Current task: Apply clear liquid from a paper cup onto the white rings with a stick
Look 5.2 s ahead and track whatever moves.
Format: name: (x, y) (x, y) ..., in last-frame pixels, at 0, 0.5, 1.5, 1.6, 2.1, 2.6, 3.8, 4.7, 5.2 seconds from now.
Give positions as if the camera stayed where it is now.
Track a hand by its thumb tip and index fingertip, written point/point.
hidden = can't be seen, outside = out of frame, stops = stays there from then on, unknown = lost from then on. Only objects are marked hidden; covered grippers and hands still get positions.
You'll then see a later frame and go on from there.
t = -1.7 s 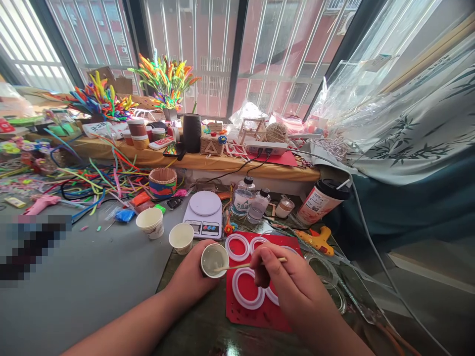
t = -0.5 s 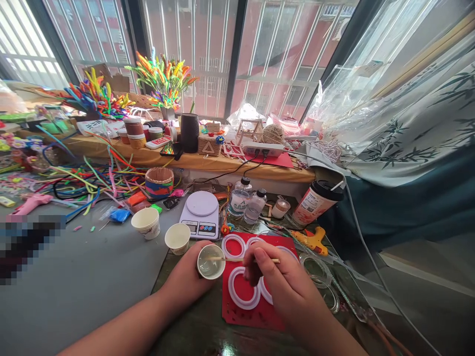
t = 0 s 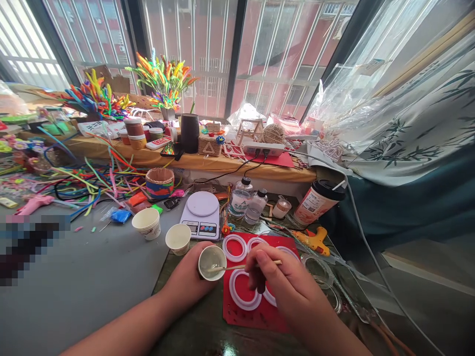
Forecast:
wooden stirring stick: (243, 266) (243, 270) (254, 256) (246, 263) (253, 254) (250, 262) (280, 249) (263, 241) (262, 248)
right hand: (259, 244)/(250, 270) (256, 248)/(249, 277) (261, 241)/(251, 266) (262, 242)/(252, 268) (261, 242)/(251, 268) (261, 241)/(254, 269) (318, 231)/(306, 254) (299, 219)/(295, 240) (291, 225)/(282, 247)

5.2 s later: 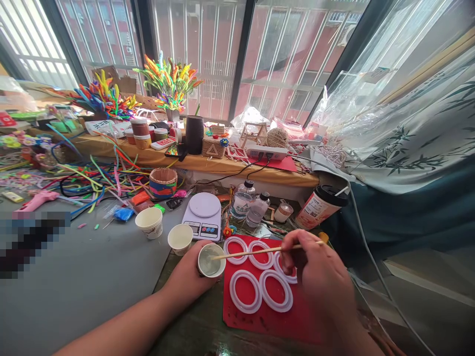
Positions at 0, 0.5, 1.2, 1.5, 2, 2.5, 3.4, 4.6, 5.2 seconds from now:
wooden stirring stick: (265, 251) (251, 246) (274, 240) (281, 239) (255, 258) (248, 265) (253, 258) (248, 265) (254, 257)
right hand: (295, 229)/(285, 251) (286, 222)/(280, 240) (328, 221)/(319, 243) (337, 220)/(328, 243) (273, 237)/(261, 260) (263, 246)/(253, 271) stops

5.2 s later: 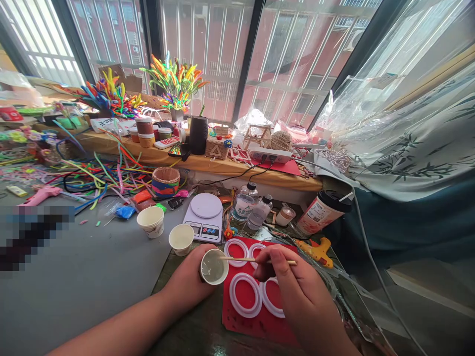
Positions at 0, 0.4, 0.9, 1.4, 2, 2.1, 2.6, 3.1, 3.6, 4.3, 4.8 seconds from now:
wooden stirring stick: (256, 260) (252, 263) (255, 272) (248, 270) (251, 273) (257, 266) (251, 270) (258, 273) (250, 273) (241, 273) (247, 257)
right hand: (268, 247)/(255, 272) (265, 252)/(253, 279) (266, 253)/(255, 281) (265, 256)/(254, 285) (266, 253)/(256, 281) (266, 253)/(255, 281) (263, 264)/(254, 289) (261, 261)/(265, 291) (263, 275)/(249, 284) (256, 255)/(244, 267) (260, 246)/(247, 264)

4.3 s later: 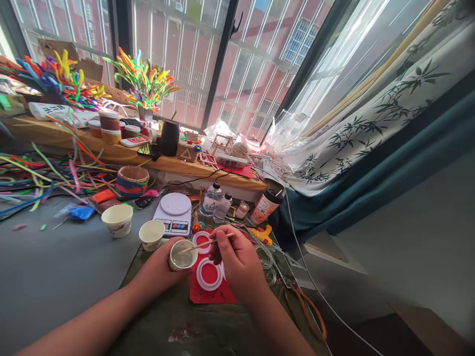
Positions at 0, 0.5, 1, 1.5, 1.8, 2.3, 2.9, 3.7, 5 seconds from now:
wooden stirring stick: (206, 243) (211, 232) (208, 239) (211, 236) (206, 244) (216, 233) (208, 236) (212, 238) (210, 235)
right hand: (217, 227)/(209, 241) (220, 222)/(211, 238) (219, 228)/(209, 241) (220, 227)/(211, 243) (217, 231)/(209, 244) (222, 224)/(212, 238) (221, 218)/(213, 234) (221, 220)/(214, 236) (219, 222)/(212, 241)

